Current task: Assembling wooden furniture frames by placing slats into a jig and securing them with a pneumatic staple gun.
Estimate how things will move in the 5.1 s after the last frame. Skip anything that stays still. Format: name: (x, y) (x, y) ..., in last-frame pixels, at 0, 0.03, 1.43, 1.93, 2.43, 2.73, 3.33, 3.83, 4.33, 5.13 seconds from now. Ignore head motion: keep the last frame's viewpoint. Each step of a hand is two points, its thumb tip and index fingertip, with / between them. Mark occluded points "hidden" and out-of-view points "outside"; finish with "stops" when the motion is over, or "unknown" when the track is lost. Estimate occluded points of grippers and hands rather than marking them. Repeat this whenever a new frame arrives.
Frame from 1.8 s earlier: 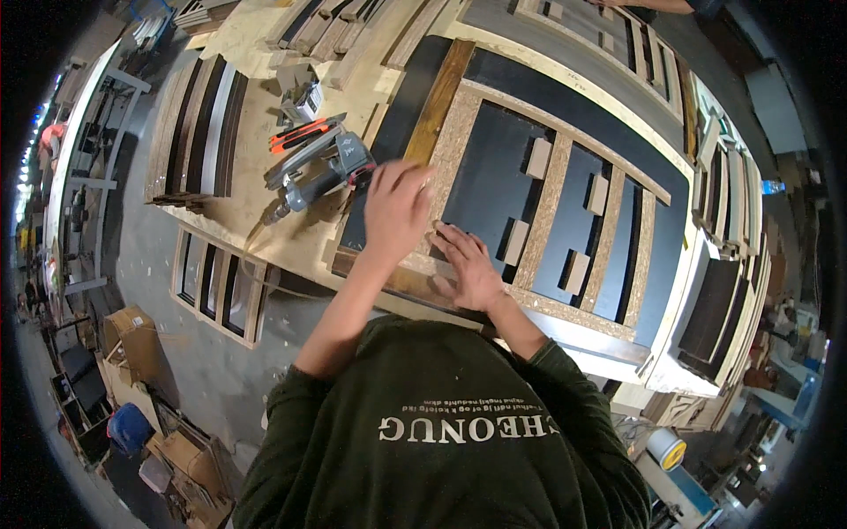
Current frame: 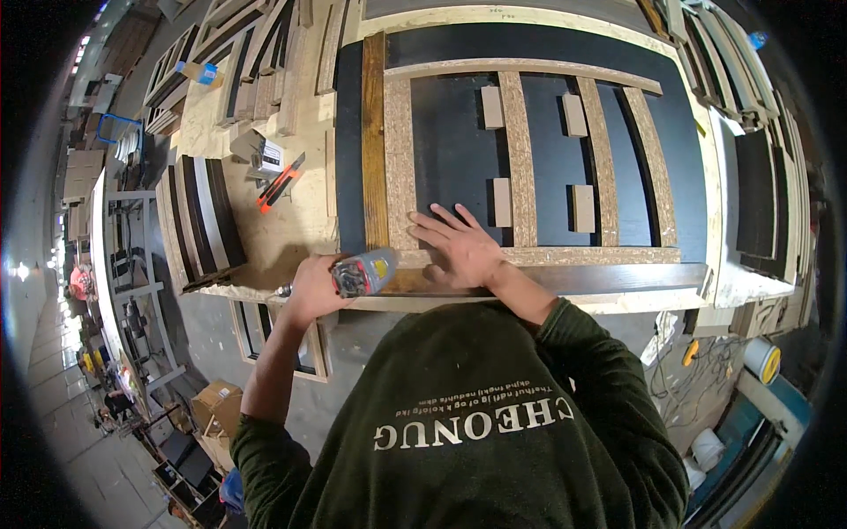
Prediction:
gray pneumatic staple gun: (352, 275) (352, 276) (363, 268) (372, 267) (321, 256) (309, 228) (300, 232) stops
left hand: (352, 293)/(343, 259) (355, 293)/(347, 258) (365, 281)/(358, 252) (373, 280)/(368, 252) (330, 270)/(313, 253) (334, 257)/(309, 227) (420, 191)/(403, 153) (414, 188)/(400, 151) (512, 186)/(492, 141) (519, 180)/(508, 144)
right hand: (437, 268)/(417, 227) (437, 268)/(417, 228) (436, 269)/(415, 228) (434, 268)/(415, 216) (436, 267)/(428, 239) (441, 269)/(432, 245) (460, 264)/(451, 244) (516, 229)/(541, 187) (515, 228)/(542, 184) (531, 262)/(528, 218)

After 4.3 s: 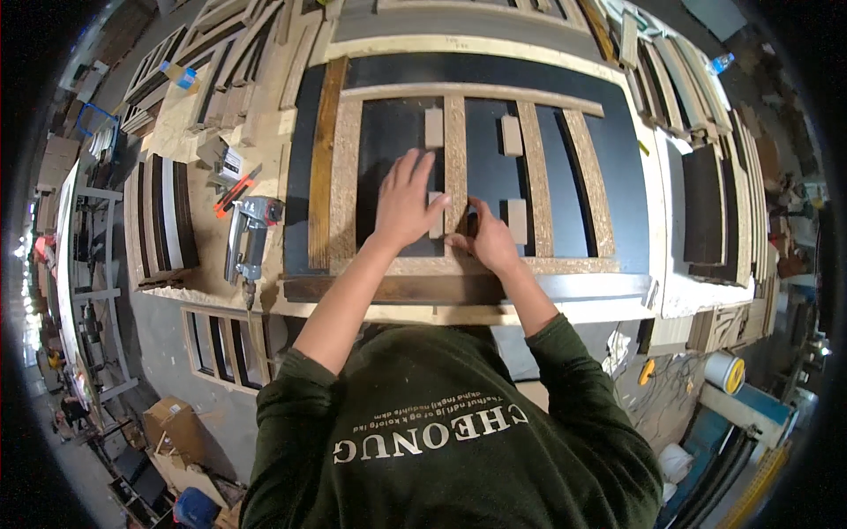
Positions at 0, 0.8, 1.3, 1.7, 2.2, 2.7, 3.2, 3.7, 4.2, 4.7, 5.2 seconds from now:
particleboard slat: (455, 175) (445, 169) (456, 163) (467, 161) (457, 161) stops
left hand: (446, 197)/(428, 154) (456, 194)/(446, 160) (477, 185)/(462, 151) (494, 192)/(474, 153) (478, 190)/(465, 159) (469, 189)/(461, 159) outside (470, 188)/(465, 159) (469, 187)/(459, 153) (468, 180)/(464, 144) (248, 259)/(220, 231)
right hand: (449, 238)/(477, 196) (465, 271)/(461, 227) (466, 258)/(470, 215) (472, 263)/(474, 222) (466, 265)/(468, 225) (459, 267)/(460, 227) (461, 271)/(455, 232) (466, 263)/(460, 222) (470, 266)/(465, 225) (478, 272)/(465, 227) (472, 270)/(459, 228)

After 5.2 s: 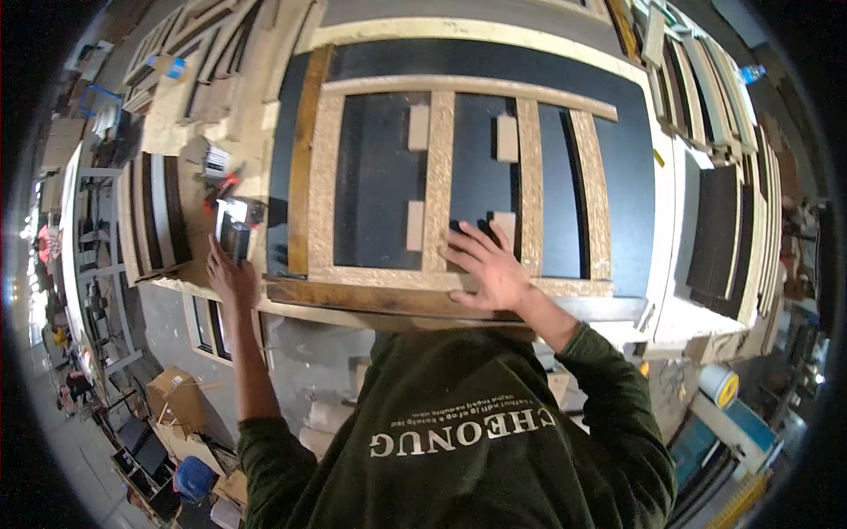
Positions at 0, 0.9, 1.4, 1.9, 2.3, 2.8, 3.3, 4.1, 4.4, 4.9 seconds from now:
gray pneumatic staple gun: (237, 227) (368, 297) (377, 299) (380, 299) (379, 297) (384, 300) (376, 307) (348, 237) (358, 238) (358, 238)
left hand: (242, 260)/(214, 233) (364, 328)/(361, 290) (372, 324)/(376, 282) (380, 317)/(377, 281) (379, 318)/(376, 277) (384, 317)/(382, 277) (384, 324)/(386, 291) (432, 237)/(439, 208) (550, 209)/(557, 180) (536, 208)/(552, 180)

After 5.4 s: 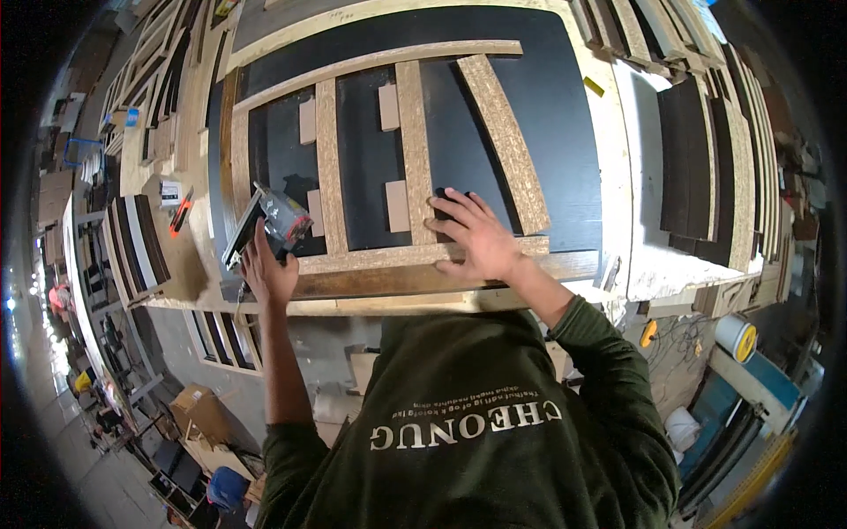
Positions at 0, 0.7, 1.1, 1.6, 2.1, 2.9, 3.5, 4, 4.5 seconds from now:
gray pneumatic staple gun: (270, 227) (351, 279) (367, 278) (373, 275) (383, 273) (365, 263) (324, 191) (320, 206) (318, 208)
left hand: (287, 257)/(258, 218) (348, 305)/(340, 262) (357, 300)/(359, 259) (369, 306)/(363, 257) (375, 299)/(369, 255) (364, 291)/(353, 266) (349, 209)/(329, 172) (346, 220)/(317, 182) (439, 241)/(424, 205)

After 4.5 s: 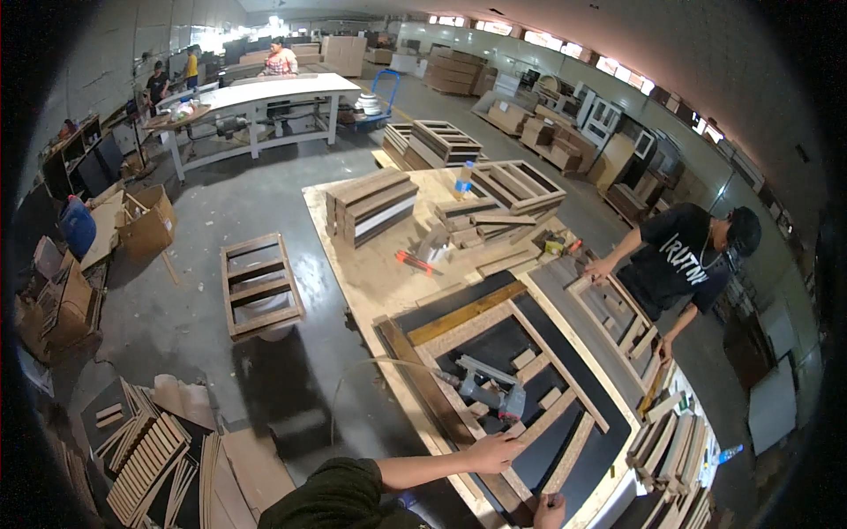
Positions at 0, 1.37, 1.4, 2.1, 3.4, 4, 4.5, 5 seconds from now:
gray pneumatic staple gun: (491, 389) (491, 389) (491, 389) (491, 389) (491, 389) (491, 389) (480, 381) (527, 440)
left hand: (506, 464)/(523, 444) (550, 481)/(569, 456) (551, 481)/(570, 457) (549, 482)/(568, 457) (543, 483)/(565, 457) (526, 439)/(545, 410) (468, 393)/(488, 374) (518, 451)/(524, 443)
right hand: (546, 498)/(549, 501) (522, 514)/(539, 507) (522, 513)/(538, 506) (522, 512)/(532, 509) (524, 512)/(529, 510) (559, 484)/(584, 475) (543, 480)/(575, 471) (543, 476)/(576, 467)

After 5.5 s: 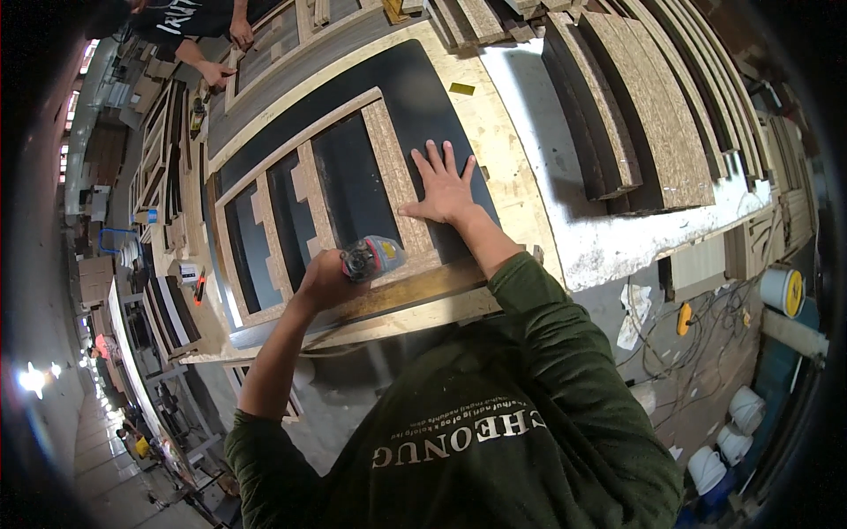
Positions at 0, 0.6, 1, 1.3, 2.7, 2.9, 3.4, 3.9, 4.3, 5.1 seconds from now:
gray pneumatic staple gun: (367, 259) (373, 260) (375, 262) (375, 262) (336, 384) (317, 387) (225, 336) (213, 320) stops
long narrow wooden rail: (292, 142) (292, 142) (292, 142) (292, 142) (292, 142) (292, 142) (292, 142) (301, 147) (299, 152) (279, 162)
left hand: (366, 279)/(363, 269) (369, 284)/(366, 270) (369, 283)/(365, 273) (370, 283)/(364, 273) (348, 395)/(340, 385) (329, 399)/(324, 395) (235, 340)/(221, 332) (261, 286)/(238, 271) (269, 291)/(246, 272) (248, 230)/(228, 218)

